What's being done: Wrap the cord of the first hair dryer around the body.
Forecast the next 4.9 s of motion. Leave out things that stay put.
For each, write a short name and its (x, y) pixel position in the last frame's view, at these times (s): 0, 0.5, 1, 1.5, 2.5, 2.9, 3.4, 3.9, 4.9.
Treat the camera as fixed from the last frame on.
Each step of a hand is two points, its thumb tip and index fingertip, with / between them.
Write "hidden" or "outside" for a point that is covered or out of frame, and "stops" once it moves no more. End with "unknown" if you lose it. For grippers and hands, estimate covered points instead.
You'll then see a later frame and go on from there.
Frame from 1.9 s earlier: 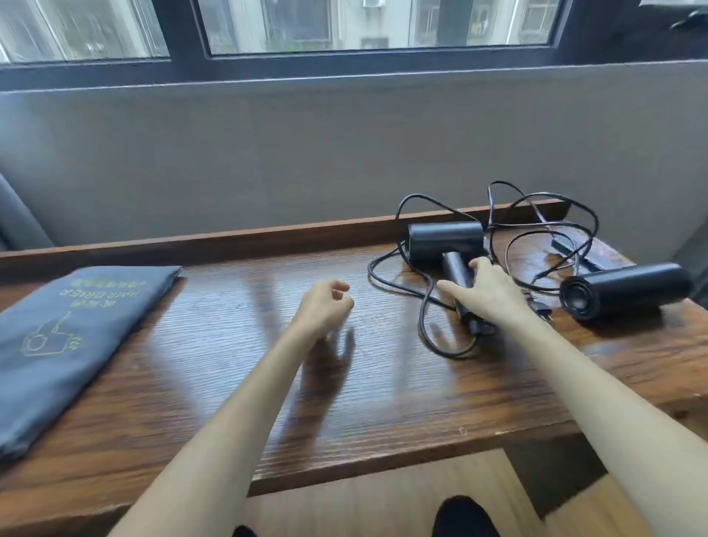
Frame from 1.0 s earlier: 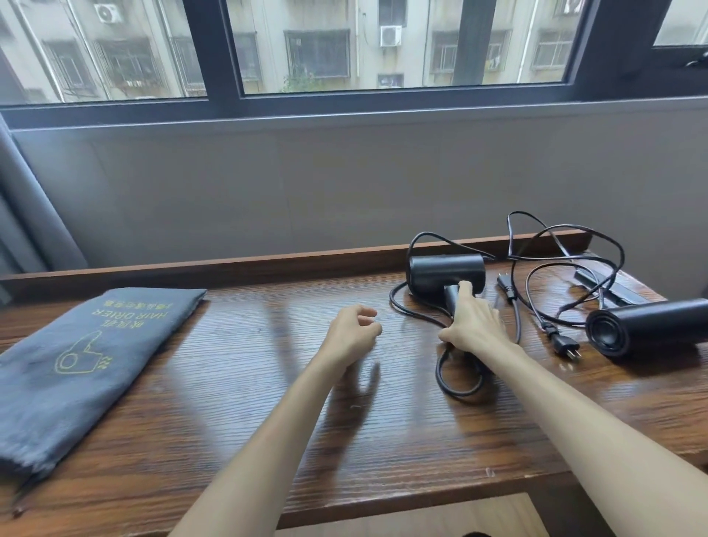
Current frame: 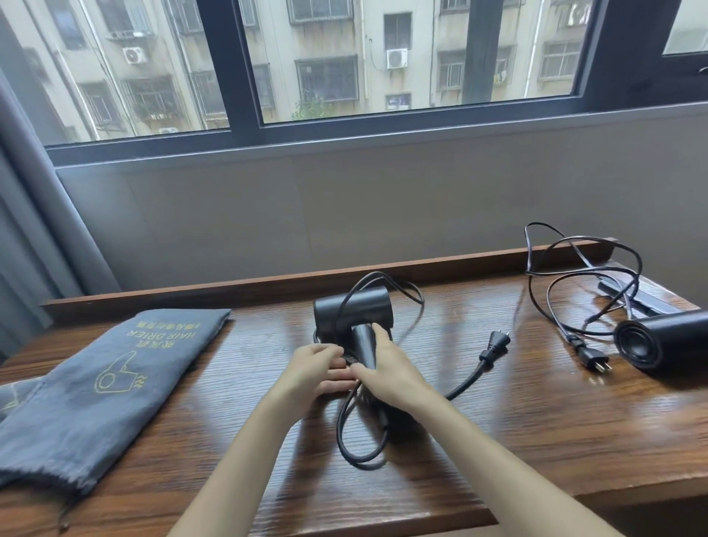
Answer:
black folding hair dryer: (355, 320) (330, 327) (298, 342) (226, 334) (199, 381) (199, 386) (196, 386) (180, 388) (185, 398)
left hand: (341, 354)/(346, 356) (311, 319)/(303, 330) (297, 326)/(299, 341) (220, 323)/(223, 336) (196, 366)/(193, 389) (197, 366)/(176, 382) (341, 363)/(328, 338) (316, 334)/(316, 320) (273, 303)/(281, 299)
right hand: (350, 362)/(373, 320) (360, 374)/(354, 344) (334, 352)/(328, 329) (381, 293)/(377, 304) (484, 347)/(479, 326) (484, 349)/(485, 320) (397, 394)/(410, 379) (421, 419)/(430, 394) (474, 367)/(480, 349)

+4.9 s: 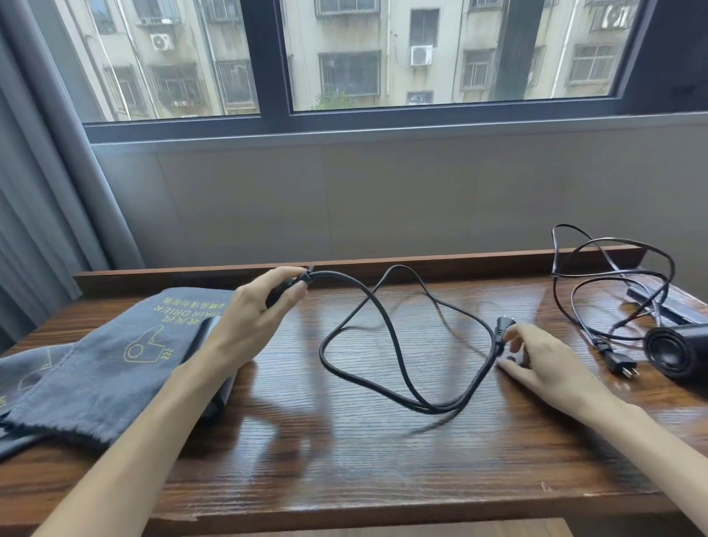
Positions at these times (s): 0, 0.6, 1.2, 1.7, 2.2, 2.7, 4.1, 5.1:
black folding hair dryer: (216, 371) (216, 374) (206, 355) (225, 353) (225, 359) (233, 361) (290, 362) (307, 383)
left hand: (306, 285)/(314, 281) (289, 279)/(299, 276) (325, 313)/(333, 305) (269, 370)/(243, 315) (255, 407)/(214, 337) (205, 393)/(248, 331) (273, 338)/(300, 341) (293, 358)/(318, 367)
right hand: (498, 364)/(504, 346) (521, 349)/(513, 350) (420, 419)/(417, 398) (451, 274)/(445, 277) (409, 282)/(405, 291) (420, 294)/(414, 305) (385, 292)/(393, 305) (362, 305)/(376, 306)

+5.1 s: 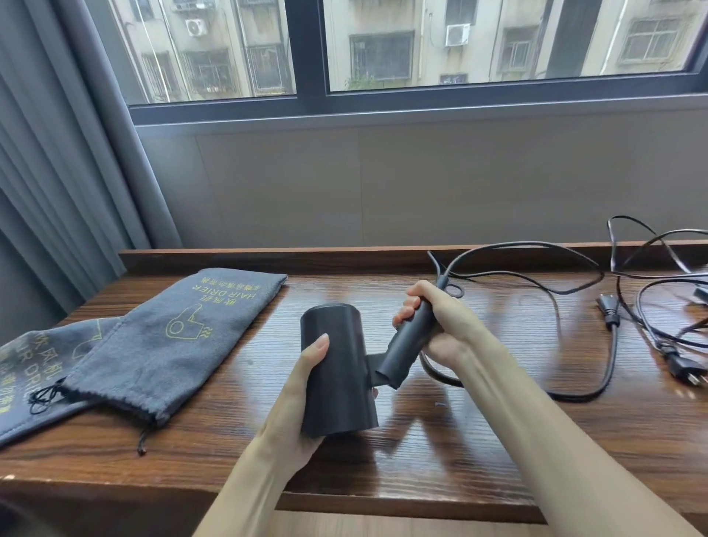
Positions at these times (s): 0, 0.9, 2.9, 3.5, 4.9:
black folding hair dryer: (345, 369) (339, 375) (355, 365) (312, 305) (360, 333)
left hand: (335, 343)/(356, 354) (328, 368)/(361, 364) (328, 348)/(379, 356) (291, 283)/(320, 284) (377, 371)/(357, 318)
right hand: (401, 293)/(417, 294) (476, 232)/(482, 223) (388, 273)/(401, 282) (414, 359)/(430, 377) (396, 213)/(380, 210)

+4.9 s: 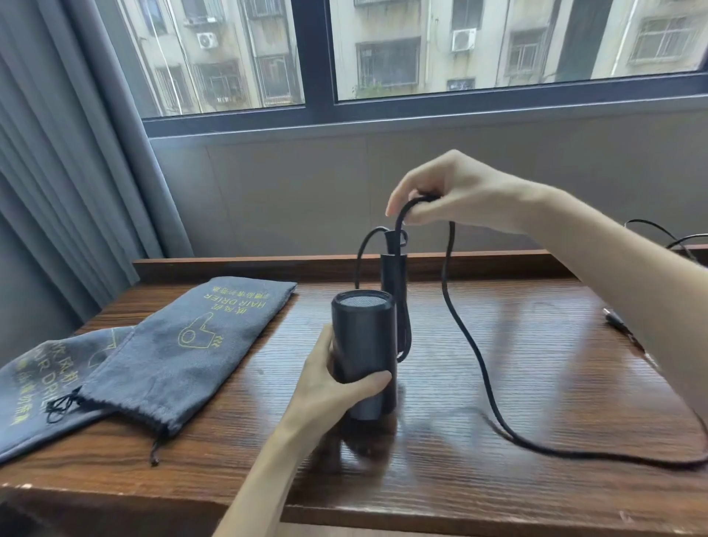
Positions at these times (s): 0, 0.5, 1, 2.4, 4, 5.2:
black folding hair dryer: (371, 343) (399, 344) (346, 308) (405, 329) (380, 303) (416, 332)
left hand: (388, 382)/(368, 328) (406, 404)/(402, 326) (371, 338)/(340, 297) (401, 390)/(392, 307) (395, 364)/(369, 287) (405, 386)/(401, 305)
right hand: (407, 222)/(390, 219) (384, 281)/(369, 282) (442, 347)/(431, 352) (384, 295)/(386, 301) (397, 293)/(407, 303) (408, 171)/(408, 182)

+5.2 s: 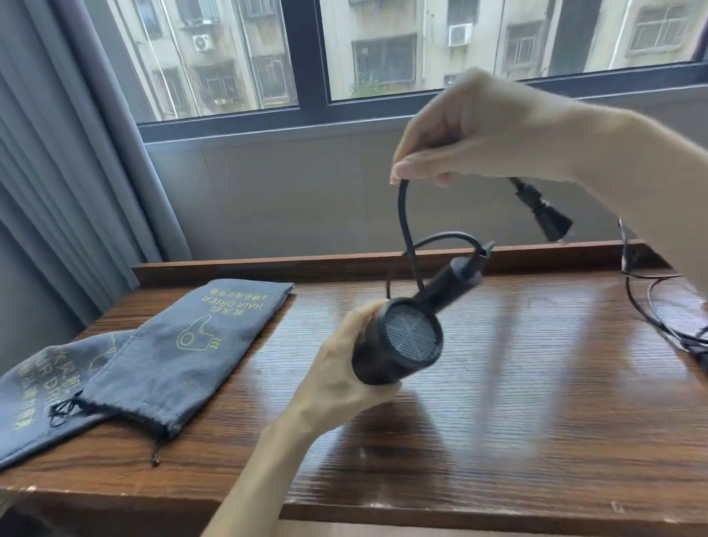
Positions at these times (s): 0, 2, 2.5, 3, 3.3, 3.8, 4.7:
black folding hair dryer: (406, 330) hidden hidden (422, 372) (410, 348) (389, 305) (373, 298)

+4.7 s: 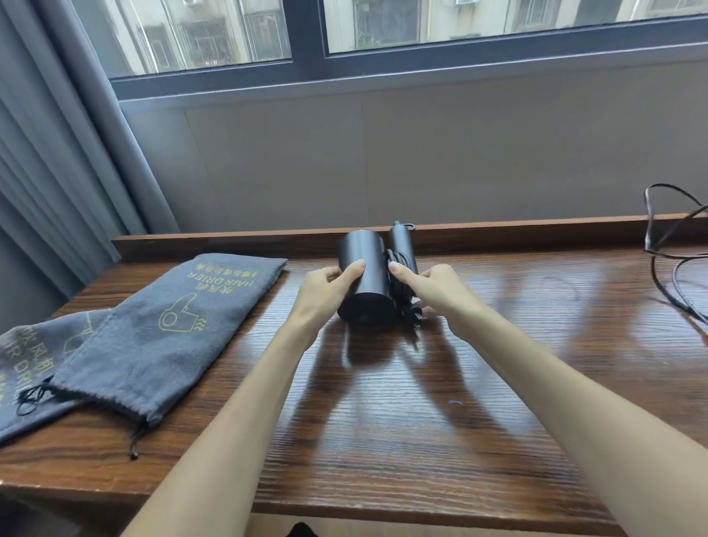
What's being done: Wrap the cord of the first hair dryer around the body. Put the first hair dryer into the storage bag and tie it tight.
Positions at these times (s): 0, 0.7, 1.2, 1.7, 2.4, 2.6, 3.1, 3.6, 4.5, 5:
black folding hair dryer: (374, 277) (369, 287) (370, 287) (370, 287) (370, 287) (369, 284) (378, 280) (386, 279) (414, 284) (456, 319)
grey drawstring storage bag: (171, 327) (171, 327) (171, 327) (171, 327) (226, 326) (252, 326) (245, 325) (252, 321) (259, 317) (260, 320)
left hand: (363, 259)/(353, 289) (355, 266)/(354, 295) (341, 274)/(338, 281) (65, 415)/(132, 369) (206, 280)/(215, 272) (250, 288)/(254, 285) (272, 346)/(278, 330) (286, 341)/(289, 331) (292, 295)/(293, 302) (291, 296)/(293, 308)
right hand: (388, 261)/(409, 292) (384, 270)/(394, 287) (398, 281)/(411, 269) (419, 311)/(424, 295) (399, 315)/(423, 285) (348, 314)/(418, 261) (364, 321)/(411, 246) (381, 324)/(409, 248) (424, 304)/(435, 246) (509, 346)/(468, 285)

